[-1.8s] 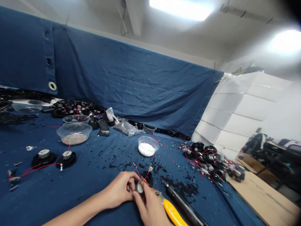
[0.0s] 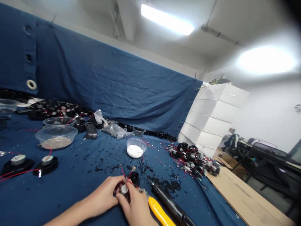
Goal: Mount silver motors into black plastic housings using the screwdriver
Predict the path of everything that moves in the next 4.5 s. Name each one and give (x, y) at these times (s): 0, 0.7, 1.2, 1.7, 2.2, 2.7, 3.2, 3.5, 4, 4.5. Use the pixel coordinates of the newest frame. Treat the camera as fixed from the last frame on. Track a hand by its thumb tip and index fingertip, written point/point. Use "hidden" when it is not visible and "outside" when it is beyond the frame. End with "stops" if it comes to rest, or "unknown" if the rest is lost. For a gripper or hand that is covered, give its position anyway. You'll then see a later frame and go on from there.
silver motor with red wires: (124, 189) hidden hidden hidden (130, 185) (134, 188) (129, 188) stops
left hand: (121, 197)/(127, 189) (121, 187)/(127, 181) (125, 190)/(124, 184) (123, 190)/(122, 184) (131, 190)/(128, 184) (132, 191)/(129, 200) (125, 193)/(127, 187) (125, 195)/(124, 191) (127, 196)/(125, 191) (128, 196)/(125, 190)
right hand: (121, 194)/(121, 183) (126, 192)/(123, 178) (122, 187)/(125, 181) (121, 187)/(126, 184) (131, 176)/(128, 189) (134, 177)/(129, 187) (127, 191)/(129, 190) (126, 192)/(130, 191) (128, 194)/(131, 192) (128, 194)/(131, 190)

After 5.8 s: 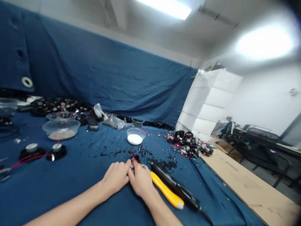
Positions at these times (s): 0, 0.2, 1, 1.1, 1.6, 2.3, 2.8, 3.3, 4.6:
silver motor with red wires: (142, 153) (144, 151) (137, 151) (137, 151) (137, 152) (136, 153) (137, 150) (137, 152) hidden
black plastic housing: (136, 159) (134, 159) (131, 153) (130, 153) (130, 153) (129, 153) (130, 150) (130, 152) (138, 155)
left hand: (131, 169)/(129, 165) (133, 163)/(133, 151) (134, 156)/(135, 149) (134, 156)/(135, 149) (134, 156)/(135, 147) (133, 154)/(134, 148) (131, 144)/(133, 142) (134, 149)/(137, 152) (141, 164)/(137, 146)
right hand: (128, 166)/(131, 164) (142, 149)/(140, 150) (133, 151)/(134, 149) (134, 152)/(134, 149) (133, 152)/(135, 150) (133, 154)/(135, 152) (136, 148)/(136, 147) (137, 149)/(136, 152) (140, 146)/(136, 149)

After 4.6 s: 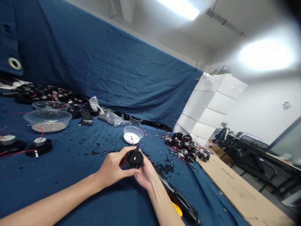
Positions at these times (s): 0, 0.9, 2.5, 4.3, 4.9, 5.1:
black plastic housing: (135, 159) (132, 158) (133, 171) (130, 172) stops
left hand: (137, 170)/(135, 148) (134, 164)/(134, 149) (144, 180)/(143, 155) (132, 193)/(137, 160) (139, 193)/(138, 160) (138, 195)/(138, 161)
right hand: (137, 149)/(133, 152) (135, 150)/(131, 157) (122, 183)/(127, 164) (123, 178)/(120, 171) (130, 177)/(124, 162) (126, 176)/(121, 166)

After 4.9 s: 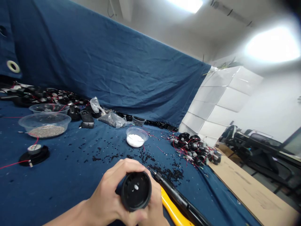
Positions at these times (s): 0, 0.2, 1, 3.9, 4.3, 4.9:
silver motor with red wires: hidden hidden (103, 184) (112, 186) stops
black plastic housing: (136, 190) (136, 190) (108, 170) (117, 174) stops
yellow utility knife: (174, 212) (174, 212) (157, 198) (186, 182) stops
left hand: (148, 218)/(146, 174) (148, 224)/(145, 175) (123, 164)/(122, 163) (125, 167)/(125, 169) stops
right hand: (136, 196)/(128, 175) (130, 192)/(125, 178) (161, 210)/(166, 208) unknown

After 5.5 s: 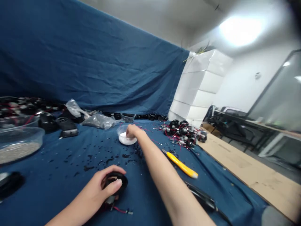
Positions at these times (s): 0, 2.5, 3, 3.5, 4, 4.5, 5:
black plastic housing: (115, 184) (126, 192) stops
right hand: (122, 136)/(124, 135) (141, 158)/(143, 160) (141, 159)/(142, 160) (140, 159)/(139, 159) (142, 161)/(143, 161) (140, 161)/(141, 163) (139, 160)/(141, 163)

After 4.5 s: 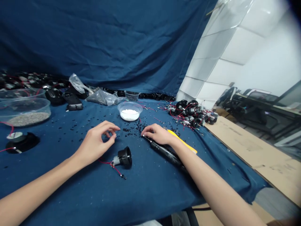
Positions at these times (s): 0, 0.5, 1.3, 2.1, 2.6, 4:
left hand: (117, 135)/(120, 132) (123, 142)/(124, 140) (128, 170)/(133, 148) stops
right hand: (141, 135)/(142, 137) (141, 134)/(142, 136) (145, 127)/(145, 125) (145, 131)/(148, 133) (141, 132)/(145, 135) (138, 137)/(142, 139)

